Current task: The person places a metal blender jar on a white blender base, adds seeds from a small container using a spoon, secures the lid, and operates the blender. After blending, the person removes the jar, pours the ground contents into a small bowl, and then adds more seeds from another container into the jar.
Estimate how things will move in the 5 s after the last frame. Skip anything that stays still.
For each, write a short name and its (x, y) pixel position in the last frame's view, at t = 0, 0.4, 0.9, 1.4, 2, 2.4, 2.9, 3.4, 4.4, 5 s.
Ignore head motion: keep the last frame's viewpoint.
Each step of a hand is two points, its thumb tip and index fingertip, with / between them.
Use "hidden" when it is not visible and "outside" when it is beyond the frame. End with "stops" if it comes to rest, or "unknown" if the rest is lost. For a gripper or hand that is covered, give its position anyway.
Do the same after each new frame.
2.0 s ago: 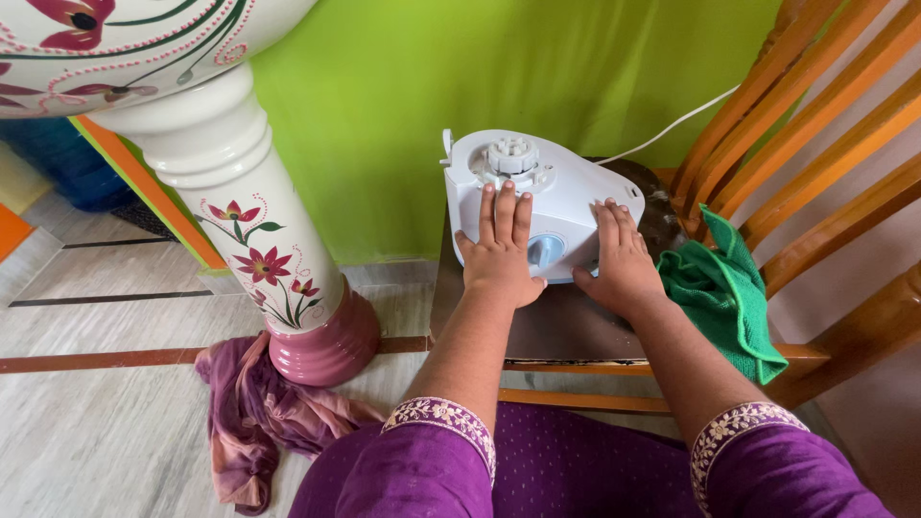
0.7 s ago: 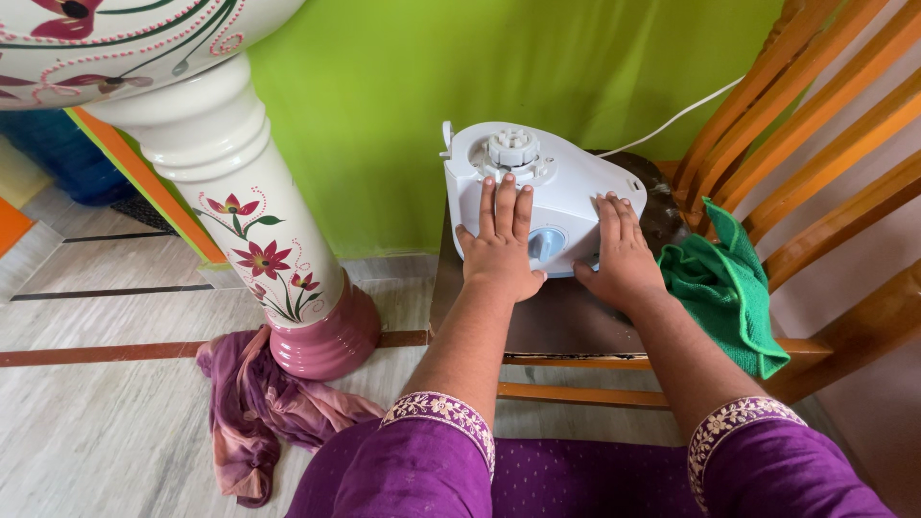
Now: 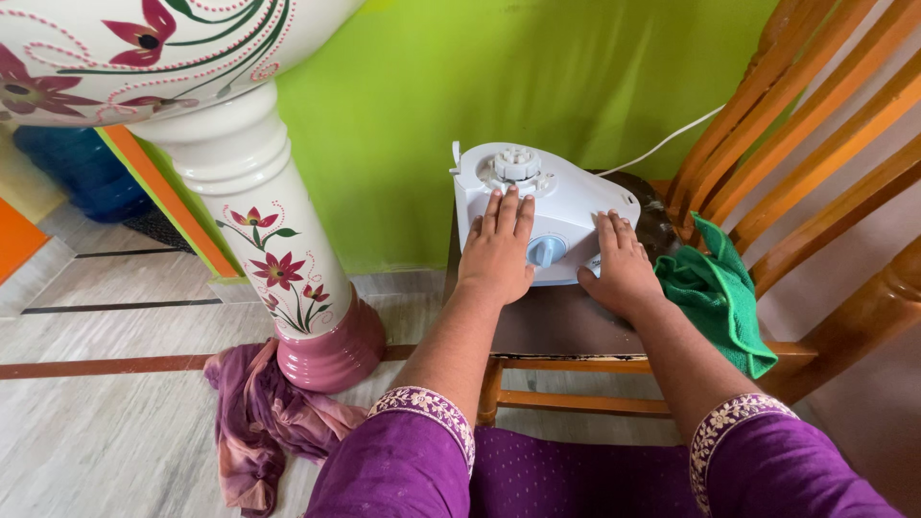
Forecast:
steel blender jar with blue base: hidden hidden hidden outside outside outside outside outside outside (902, 380)
left hand: (528, 267)/(528, 195) (537, 271)/(532, 193) (579, 276)/(572, 190) (704, 331)/(706, 240) (873, 467)/(893, 393) outside (837, 509)/(841, 477) (838, 511)/(838, 480) (818, 466)/(807, 441) (910, 470)/(803, 321)
right hand: (581, 272)/(602, 211) (588, 269)/(612, 203) (644, 287)/(698, 209) (741, 347)/(806, 273) (896, 446)/(920, 381) outside outside outside outside outside

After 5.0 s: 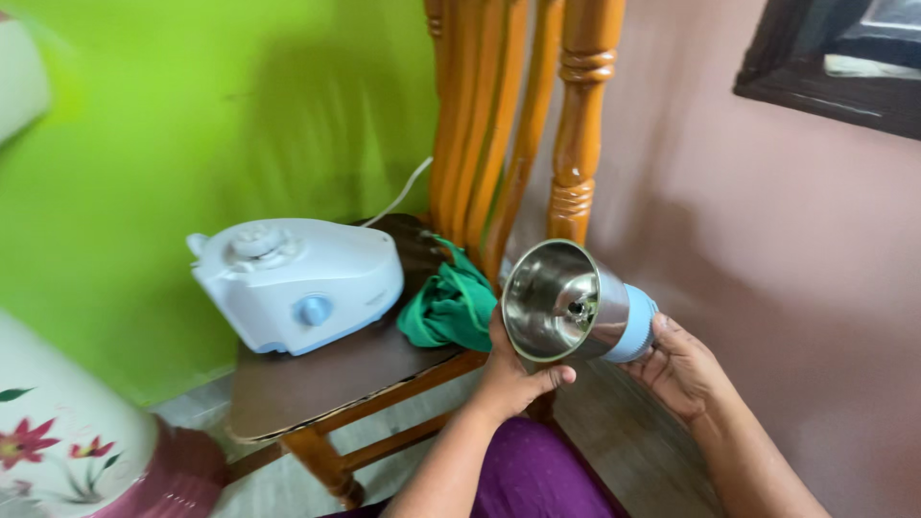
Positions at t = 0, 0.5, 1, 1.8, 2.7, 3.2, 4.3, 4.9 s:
steel blender jar with blue base: (578, 308) (342, 320) (287, 351) (284, 383) stops
small lilac plastic container: outside outside outside outside outside outside (653, 361) (334, 338)
metal spoon: hidden hidden hidden hidden hidden hidden (690, 356) (360, 313)
left hand: (575, 373)/(502, 291) (343, 357)/(271, 302) (295, 369)/(236, 326) (300, 360)/(210, 327) (694, 411)/(683, 363) (688, 461)/(689, 424) (661, 425)/(600, 313) (332, 425)/(242, 321)
right hand: (661, 314)/(632, 311) (392, 338)/(380, 321) (313, 394)/(331, 366) (347, 378)/(382, 317) (743, 428)/(741, 416) outside (693, 403)/(689, 391) (382, 306)/(373, 278)

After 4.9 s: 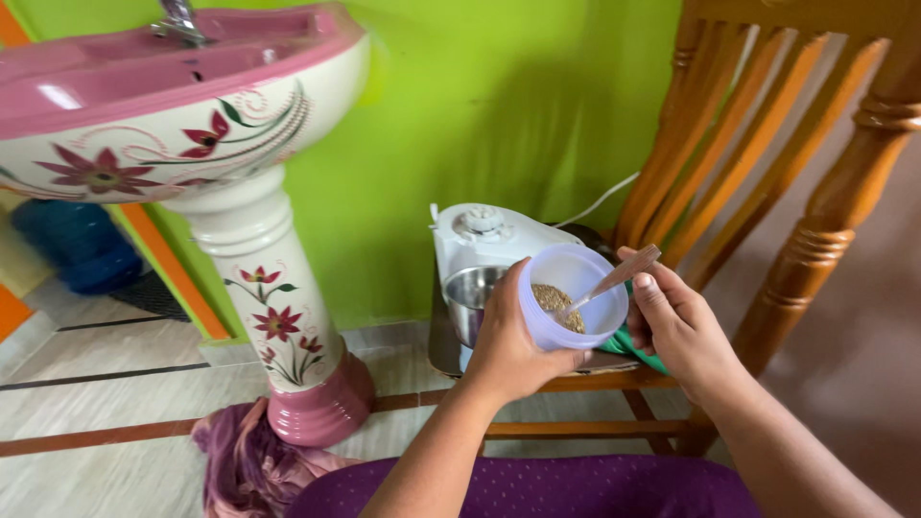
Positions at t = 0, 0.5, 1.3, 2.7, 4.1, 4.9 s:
small lilac plastic container: (571, 296) (476, 267) (457, 239) (473, 247) (459, 250) (498, 259)
metal spoon: (610, 281) (515, 255) (521, 253) (523, 243) (547, 255) (537, 289)
left hand: (584, 354)/(542, 260) (476, 314)/(441, 224) (462, 283)/(427, 209) (471, 286)/(446, 210) (453, 287)/(436, 215) (490, 268)/(525, 259)
right hand: (642, 278)/(621, 257) (535, 252)/(526, 245) (538, 228)/(523, 243) (537, 223)/(534, 225) (572, 236)/(561, 238) (546, 289)/(539, 279)

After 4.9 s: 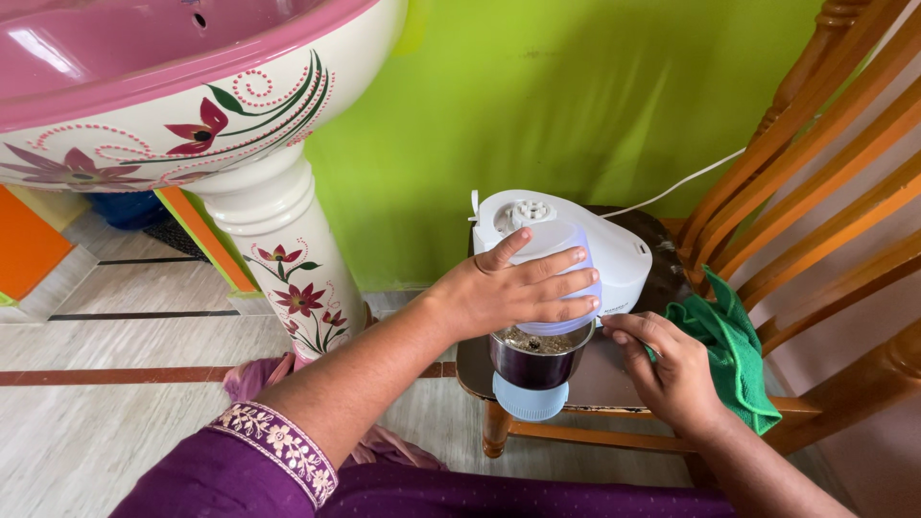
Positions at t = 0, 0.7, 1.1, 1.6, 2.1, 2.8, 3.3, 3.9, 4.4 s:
light blue jar lid: hidden hidden hidden hidden outside outside outside outside (786, 349)
small lilac plastic container: (555, 282) (531, 267) (665, 287) outside outside outside outside outside hidden
metal spoon: (602, 322) (586, 283) (714, 300) outside outside outside outside outside hidden
left hand: (545, 296)/(596, 296) (521, 320)/(503, 216) (662, 355)/(634, 238) outside outside outside outside outside (719, 325)/(678, 272)
right hand: (619, 335)/(610, 321) (624, 282)/(613, 271) (730, 295)/(724, 277) outside outside outside outside outside (919, 359)/(910, 301)

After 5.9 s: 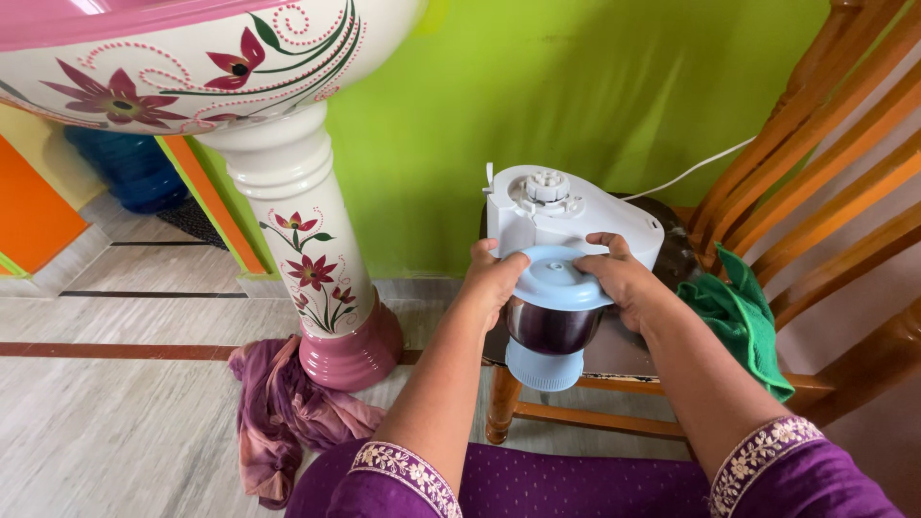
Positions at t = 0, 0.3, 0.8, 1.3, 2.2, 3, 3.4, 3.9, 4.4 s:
steel blender jar with blue base: (550, 332) (556, 342) (598, 137) (575, 142) (578, 134) (572, 136) (563, 136) (583, 132) (583, 132)
light blue jar lid: (558, 275) (564, 288) (606, 89) (570, 105) (577, 95) (564, 97) (564, 94) (575, 87) (566, 89)
left hand: (525, 255)/(493, 241) (526, 268)/(528, 280) (559, 72)/(544, 93) (539, 96)/(525, 113) (547, 100)/(524, 111) (540, 99)/(526, 102) (529, 87)/(512, 87) (576, 160)/(585, 91) (580, 156)/(580, 90)
right hand: (577, 260)/(589, 243) (604, 276)/(593, 280) (679, 63)/(645, 82) (619, 79)/(599, 106) (629, 77)/(612, 81) (615, 88)/(611, 93) (607, 98)/(615, 99) (606, 178)/(612, 161) (569, 263)/(586, 289)

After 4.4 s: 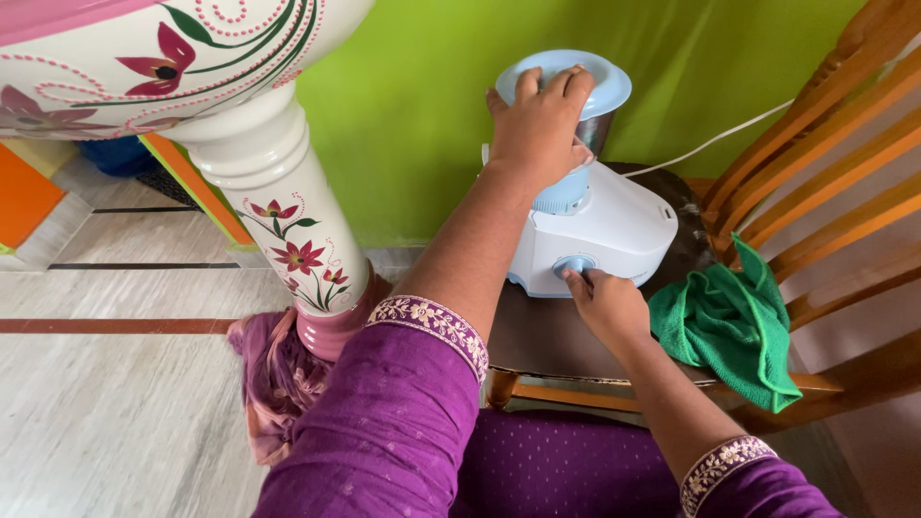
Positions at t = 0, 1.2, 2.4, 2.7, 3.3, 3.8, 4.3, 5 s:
right hand: (566, 274)/(584, 298) (579, 264)/(561, 287) (590, 266)/(555, 276) (581, 266)/(558, 280) (578, 268)/(557, 278) (578, 269)/(558, 279) (577, 270)/(562, 279) (568, 272)/(563, 280)

